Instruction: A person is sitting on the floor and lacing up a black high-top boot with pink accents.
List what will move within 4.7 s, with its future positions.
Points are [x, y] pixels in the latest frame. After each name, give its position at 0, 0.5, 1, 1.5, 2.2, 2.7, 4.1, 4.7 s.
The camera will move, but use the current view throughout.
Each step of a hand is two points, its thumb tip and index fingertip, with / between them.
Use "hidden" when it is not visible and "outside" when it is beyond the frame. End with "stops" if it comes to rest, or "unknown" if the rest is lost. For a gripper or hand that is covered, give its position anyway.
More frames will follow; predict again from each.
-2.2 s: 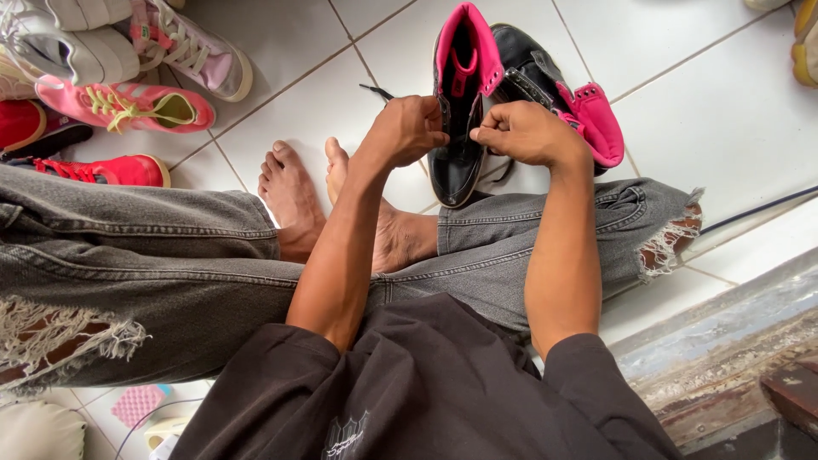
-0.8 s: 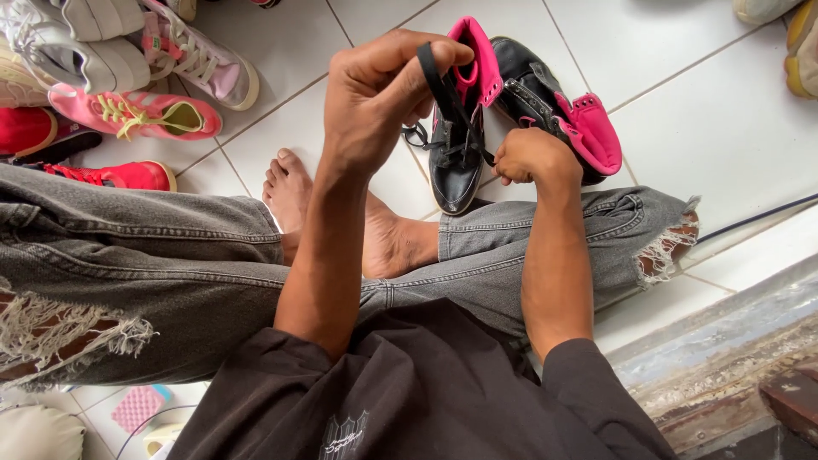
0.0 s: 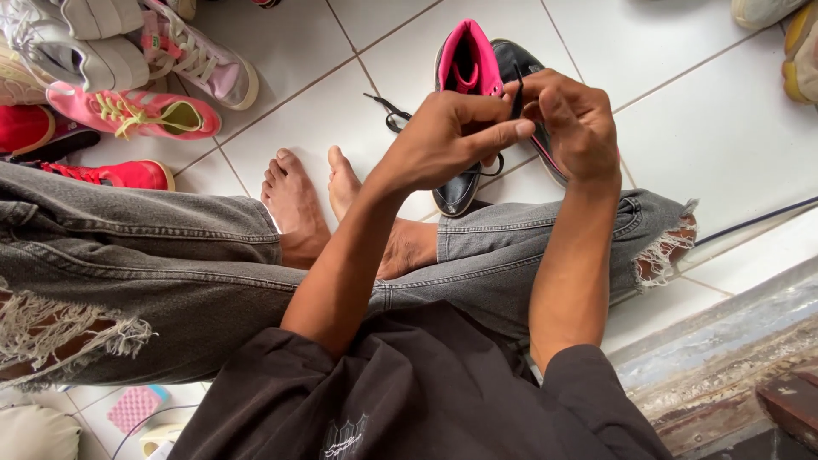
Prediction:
black high-top boot with pink lining: [465, 87] [465, 87] [465, 121] [464, 118] [448, 120] [453, 121] stops
black shoelace: [515, 105] [516, 130] [482, 146] [474, 147] [442, 145] [442, 144] [445, 144] [431, 146]
left hand: [530, 132]/[482, 154] [541, 171]/[523, 192] [459, 130]/[466, 125] [464, 127]/[466, 128] [426, 135]/[429, 141] [432, 140]/[432, 140] [445, 134]/[434, 139] [429, 116]/[423, 124]
right hand: [539, 94]/[509, 92] [508, 93]/[511, 85] [485, 123]/[478, 115] [472, 136]/[472, 129] [469, 130]/[466, 128] [463, 130]/[462, 131] [446, 130]/[447, 139] [448, 124]/[462, 148]

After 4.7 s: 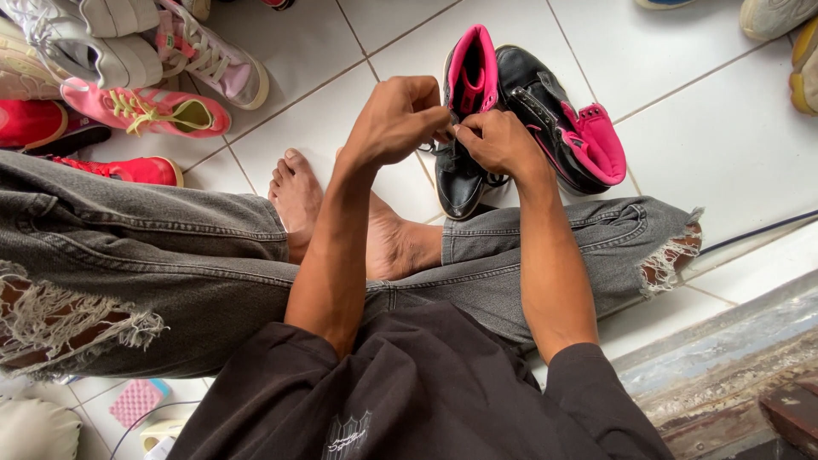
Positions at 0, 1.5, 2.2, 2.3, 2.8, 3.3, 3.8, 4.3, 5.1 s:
black shoelace: [441, 148] [450, 150] [440, 152] [442, 155] [427, 179] [440, 137] [438, 140] [423, 174] [508, 131]
left hand: [440, 119]/[434, 127] [452, 117]/[458, 133] [445, 98]/[425, 116] [445, 132]/[433, 127] [457, 140]/[445, 145] [431, 133]/[425, 137] [438, 150]/[438, 148] [460, 138]/[444, 152] [477, 114]/[487, 113]
right hand: [457, 127]/[470, 151] [461, 133]/[468, 152] [456, 127]/[464, 145] [462, 128]/[469, 140] [458, 133]/[465, 141] [459, 133]/[476, 146] [453, 130]/[469, 141] [470, 134]/[472, 128] [502, 103]/[493, 106]

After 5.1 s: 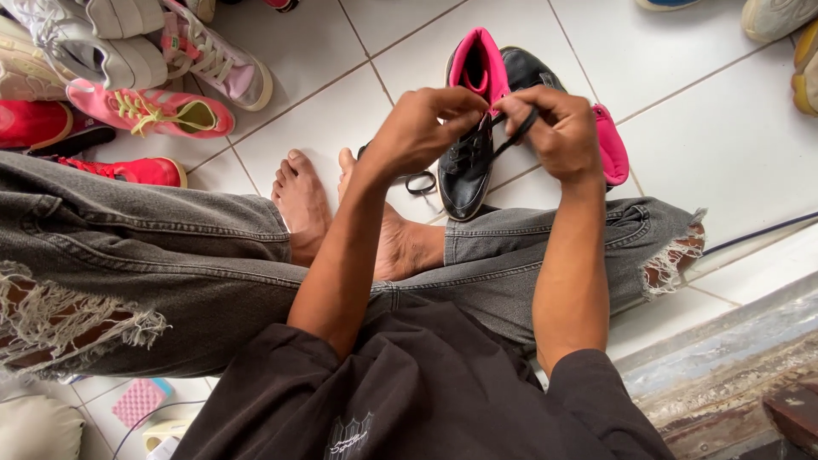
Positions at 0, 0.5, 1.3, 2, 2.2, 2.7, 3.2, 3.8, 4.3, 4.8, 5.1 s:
black shoelace: [511, 133] [537, 139] [511, 126] [440, 151] [434, 169] [434, 171] [444, 149] [433, 175] [421, 184] [363, 166] [365, 169]
left hand: [480, 116]/[490, 115] [517, 139]/[519, 142] [516, 123]/[528, 104] [422, 157]/[416, 156] [459, 153]/[456, 154] [466, 154]/[465, 152] [431, 154]/[425, 153] [466, 150]/[468, 146] [468, 145]/[471, 144] [456, 138]/[460, 137] [462, 140]/[470, 139]
right hand: [505, 105]/[496, 107] [547, 120]/[540, 111] [509, 140]/[506, 130] [470, 152]/[471, 158] [464, 148]/[463, 152] [465, 156]/[464, 161] [481, 160]/[478, 162] [476, 147]/[474, 147] [477, 143]/[477, 146] [478, 124]/[496, 141] [485, 125]/[498, 143]

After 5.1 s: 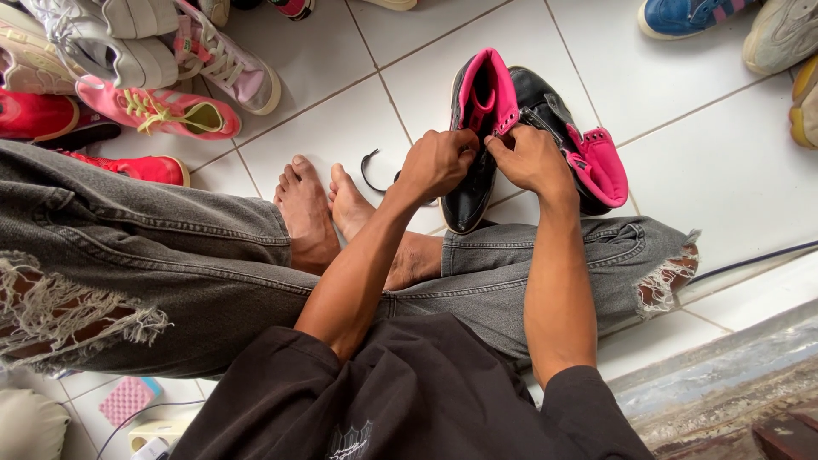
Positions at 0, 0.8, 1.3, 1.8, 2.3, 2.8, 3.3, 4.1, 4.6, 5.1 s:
black high-top boot with pink lining: [478, 138] [469, 133] [459, 128] [459, 129] [463, 132] [459, 131] [460, 132] [460, 130] [464, 133] [466, 135]
black shoelace: [372, 176] [373, 184] [368, 182] [366, 179] [473, 154] [498, 158] [473, 153] [503, 160] [483, 155] [494, 169]
left hand: [469, 153]/[477, 153] [470, 149]/[478, 144] [464, 146]/[469, 149] [469, 144]/[461, 157] [469, 144]/[463, 163] [468, 145]/[462, 165] [465, 145]/[464, 163] [467, 144]/[464, 165] [468, 146]/[466, 162] [470, 142]/[465, 156]
right hand: [492, 140]/[505, 158] [482, 133]/[487, 146] [478, 132]/[483, 143] [477, 140]/[482, 148] [478, 161]/[488, 163] [545, 171]/[543, 174] [473, 155]/[483, 150] [571, 138]/[578, 162] [467, 162]/[487, 153] [477, 160]/[486, 169]

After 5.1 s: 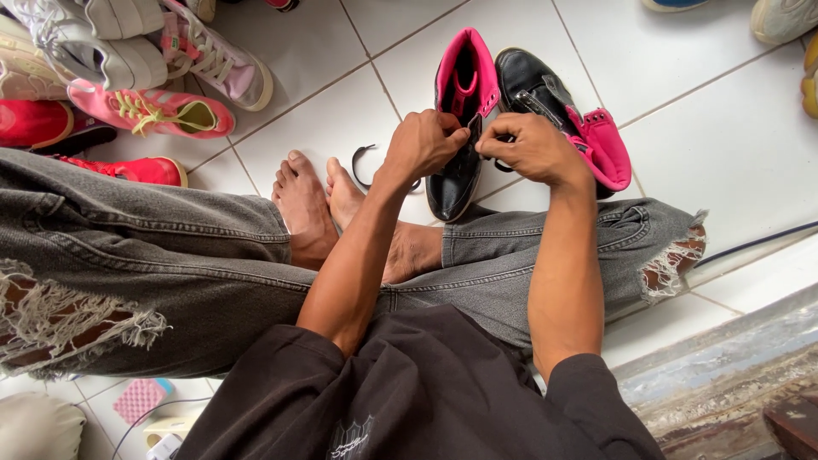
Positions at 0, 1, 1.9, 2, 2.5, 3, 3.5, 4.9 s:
black shoelace: [492, 156] [462, 158] [491, 167] [489, 165] [492, 172] [495, 169] [497, 160] [476, 124]
left hand: [466, 130]/[462, 144] [443, 155]/[457, 145] [466, 131]/[465, 142] [454, 132]/[464, 134] [443, 133]/[457, 132] [441, 131]/[460, 114] [470, 143]/[481, 125] [490, 76]/[505, 72]
right hand: [474, 148]/[484, 156] [463, 145]/[479, 147] [491, 146]/[500, 155] [494, 143]/[500, 150] [480, 139]/[482, 147] [485, 131]/[487, 137] [493, 137]/[489, 151] [503, 164]/[499, 170]

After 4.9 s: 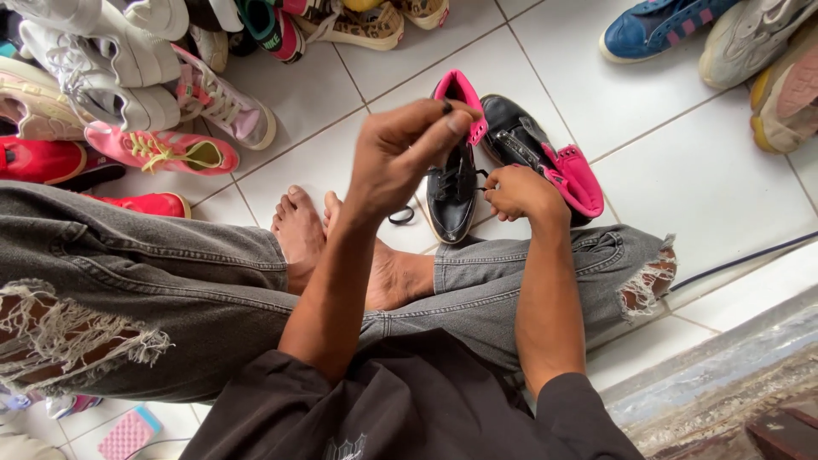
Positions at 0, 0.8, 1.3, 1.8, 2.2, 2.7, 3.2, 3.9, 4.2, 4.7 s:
black shoelace: [461, 160] [480, 178] [480, 183] [456, 178] [414, 184] [414, 187] [402, 207] [401, 209] [401, 208] [414, 184]
left hand: [467, 119]/[481, 116] [475, 145]/[473, 144] [471, 154]/[465, 165] [465, 149]/[463, 165] [428, 157]/[430, 157] [432, 160]/[431, 157] [438, 159]/[435, 155] [440, 160]/[438, 158] [442, 154]/[435, 157] [433, 134]/[426, 142]
right hand: [489, 196]/[486, 201] [488, 160]/[485, 171] [475, 165]/[465, 153] [469, 161]/[461, 152] [464, 153]/[460, 149] [458, 159]/[449, 154] [452, 155]/[442, 151] [448, 156]/[447, 152] stops

